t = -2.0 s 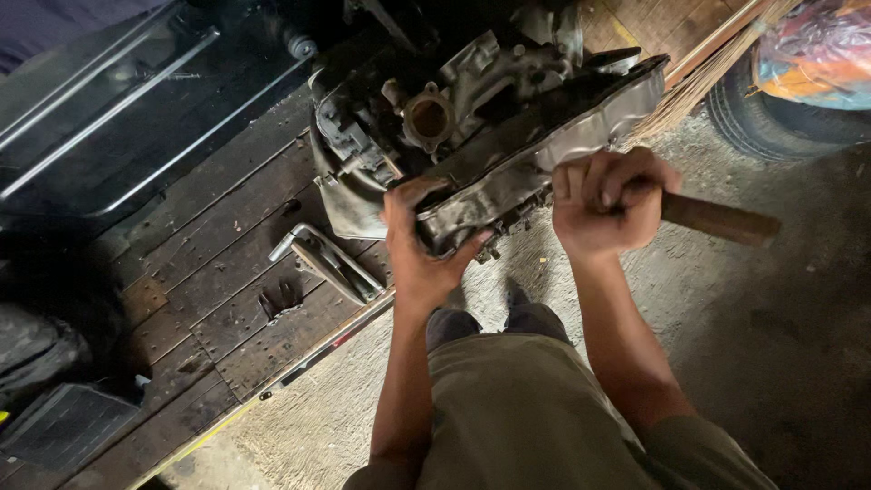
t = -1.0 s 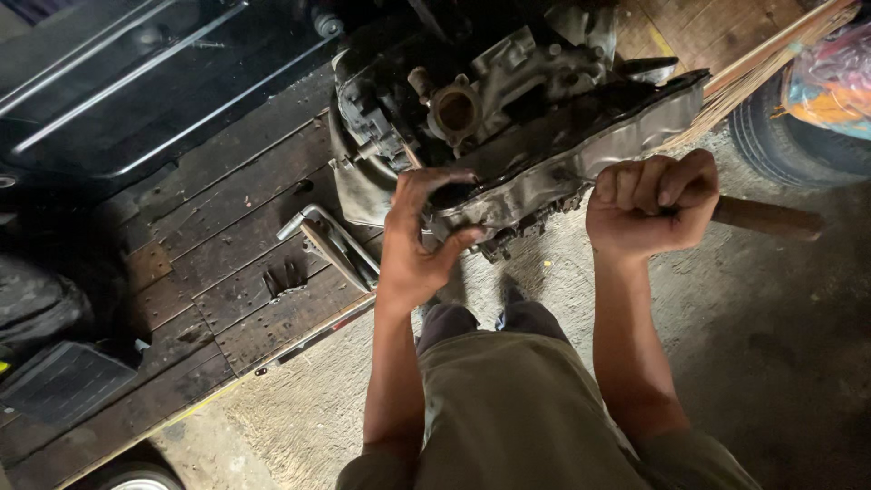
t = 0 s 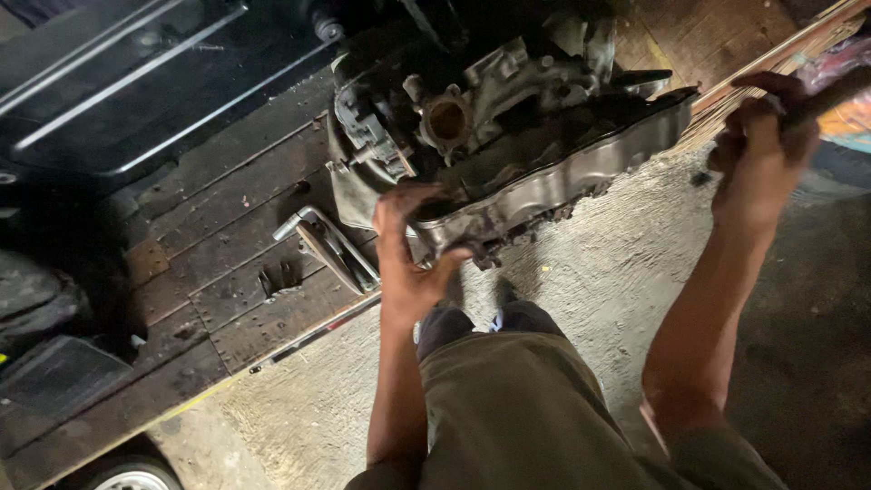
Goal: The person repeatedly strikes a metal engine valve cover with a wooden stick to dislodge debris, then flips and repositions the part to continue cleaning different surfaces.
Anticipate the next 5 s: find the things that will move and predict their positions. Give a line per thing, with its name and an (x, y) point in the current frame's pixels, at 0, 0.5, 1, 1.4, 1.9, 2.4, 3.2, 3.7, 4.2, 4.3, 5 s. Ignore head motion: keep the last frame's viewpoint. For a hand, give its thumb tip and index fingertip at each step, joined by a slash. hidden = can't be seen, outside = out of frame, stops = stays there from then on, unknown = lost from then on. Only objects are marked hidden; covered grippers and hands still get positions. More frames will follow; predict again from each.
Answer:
thin black rubber gasket: hidden hidden hidden hidden hidden hidden hidden hidden hidden (141, 326) (163, 266)
left hand: (484, 244)/(437, 189) (421, 235)/(412, 196) (405, 294)/(363, 232) (264, 402)/(258, 334) (191, 483)/(172, 429) (143, 415)/(122, 396) (187, 332)/(168, 329) (167, 329)/(161, 331) (139, 330)/(140, 329) (139, 328)/(140, 329) (171, 305)/(160, 300)
right hand: (751, 106)/(747, 91) (690, 120)/(682, 107) (688, 148)/(679, 106) (548, 212)/(541, 177) (362, 290)/(354, 261) (245, 252)/(237, 235) (205, 210)/(195, 198) (203, 206)/(205, 195) (208, 203)/(205, 190) (205, 202)/(195, 191) (185, 215)/(198, 222)

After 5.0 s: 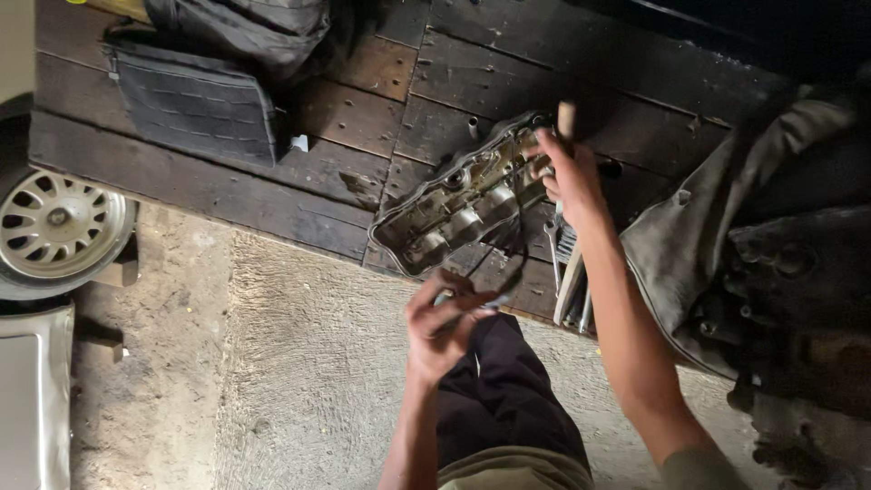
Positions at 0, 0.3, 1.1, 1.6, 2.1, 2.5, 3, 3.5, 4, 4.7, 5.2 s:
thin black rubber gasket: (520, 252) (557, 269) (574, 265) (528, 264) (526, 253) (526, 253) (526, 253) (521, 263) (527, 260) (650, 202) (736, 135)
left hand: (483, 305)/(488, 300) (505, 340)/(524, 330) (515, 315)/(515, 308) (518, 216)/(510, 177) (547, 148)/(533, 115) (517, 152)/(531, 113) (543, 163)/(537, 144) (547, 172)/(551, 162) (544, 179)/(549, 160) (612, 212)/(608, 192) (636, 164)/(652, 149)
right hand: (538, 139)/(532, 155) (534, 146)/(546, 152) (605, 172)/(595, 182) (572, 184)/(576, 166) (554, 171)/(567, 168) (555, 172)/(566, 163) (574, 168)/(579, 159) (555, 187)/(571, 181) (568, 185)/(582, 171) (719, 151)/(735, 145) (814, 168)/(833, 170)

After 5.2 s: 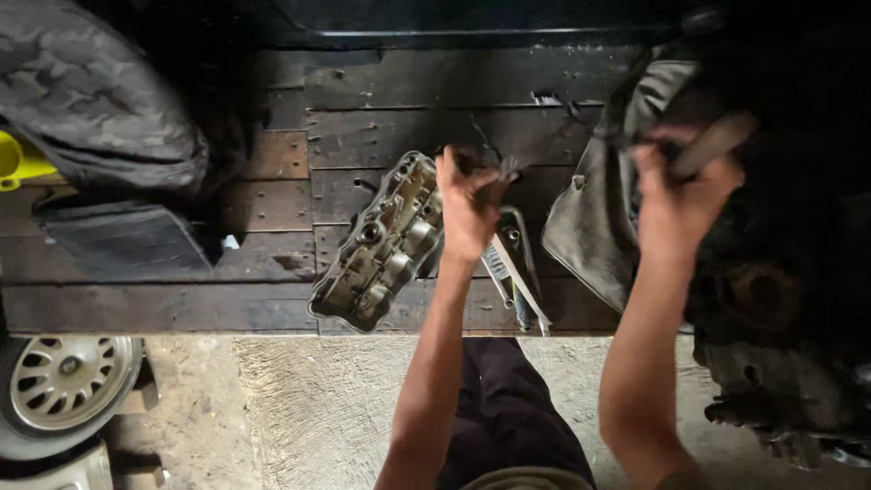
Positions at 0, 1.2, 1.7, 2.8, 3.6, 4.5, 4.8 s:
thin black rubber gasket: (551, 139) (539, 186) stops
left hand: (499, 183)/(505, 166) (327, 300)/(305, 297) (309, 314)/(291, 300) outside outside/(508, 461) (791, 475)/(804, 443) (839, 419)/(842, 405)
right hand: (641, 144)/(661, 140) (420, 163)/(434, 145) (435, 154)/(443, 158) (602, 384)/(584, 354) outside outside outside

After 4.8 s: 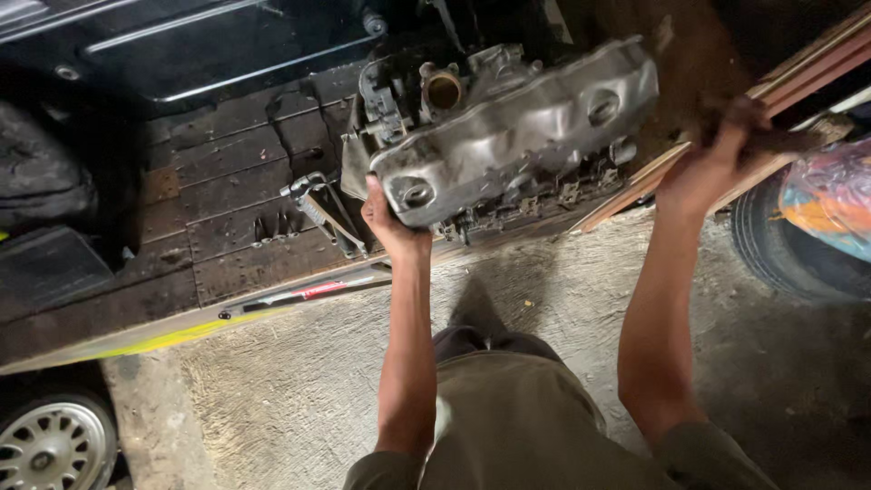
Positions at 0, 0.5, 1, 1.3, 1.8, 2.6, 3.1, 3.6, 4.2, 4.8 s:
left hand: (372, 180)/(393, 179) (370, 172)/(396, 175) (387, 174)/(411, 170) (392, 180)/(416, 170) (306, 271)/(320, 243) (94, 421)/(111, 386) (142, 352)/(164, 343) (161, 297)/(188, 292) (176, 266)/(183, 267) (156, 252)/(166, 250)
right hand: (748, 98)/(747, 114) (650, 120)/(634, 155) (595, 129)/(584, 145) (567, 136)/(564, 158) (607, 126)/(579, 140) (231, 226)/(239, 211) (245, 212)/(256, 196) (251, 203)/(271, 189) (261, 205)/(274, 188) (245, 232)/(248, 202)

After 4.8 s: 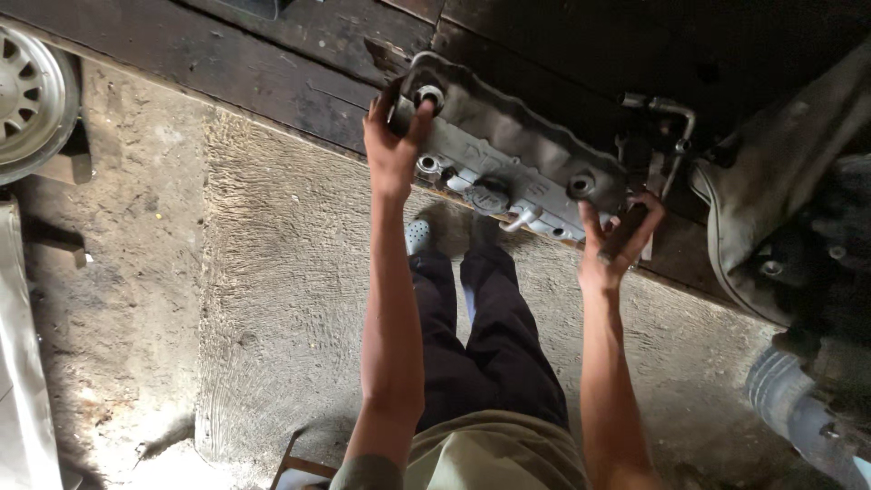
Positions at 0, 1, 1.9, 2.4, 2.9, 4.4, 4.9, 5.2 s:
left hand: (432, 108)/(412, 82) (407, 145)/(410, 134) (387, 148)/(403, 160) (389, 152)/(406, 160) (387, 149)/(402, 162) (392, 150)/(407, 151) stops
right hand: (579, 204)/(635, 191) (581, 190)/(632, 169) (500, 102)/(499, 132) (494, 123)/(483, 142) (464, 90)/(463, 90) (423, 82)/(442, 114) (429, 70)/(449, 103) (418, 71)/(435, 106)

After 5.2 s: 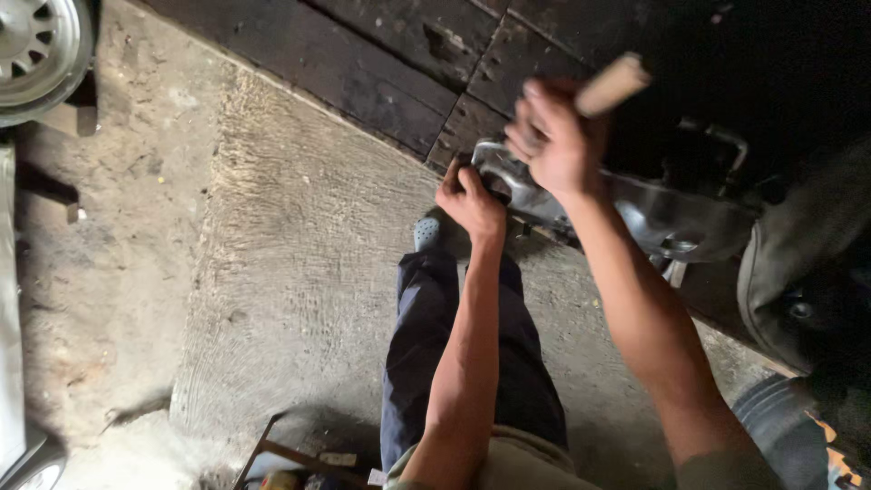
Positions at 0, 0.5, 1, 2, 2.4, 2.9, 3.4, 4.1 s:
left hand: (463, 165)/(473, 162) (465, 167)/(477, 167) (462, 170)/(475, 163) (465, 169)/(476, 165) (467, 166)/(479, 161) (456, 165)/(469, 164) (445, 172)/(458, 178) (521, 256)/(514, 204)
right hand: (537, 96)/(544, 133) (581, 96)/(576, 130) (523, 88)/(534, 123) (556, 80)/(563, 118) (571, 128)/(582, 164) (851, 272)/(806, 220) (759, 252)/(735, 208) outside

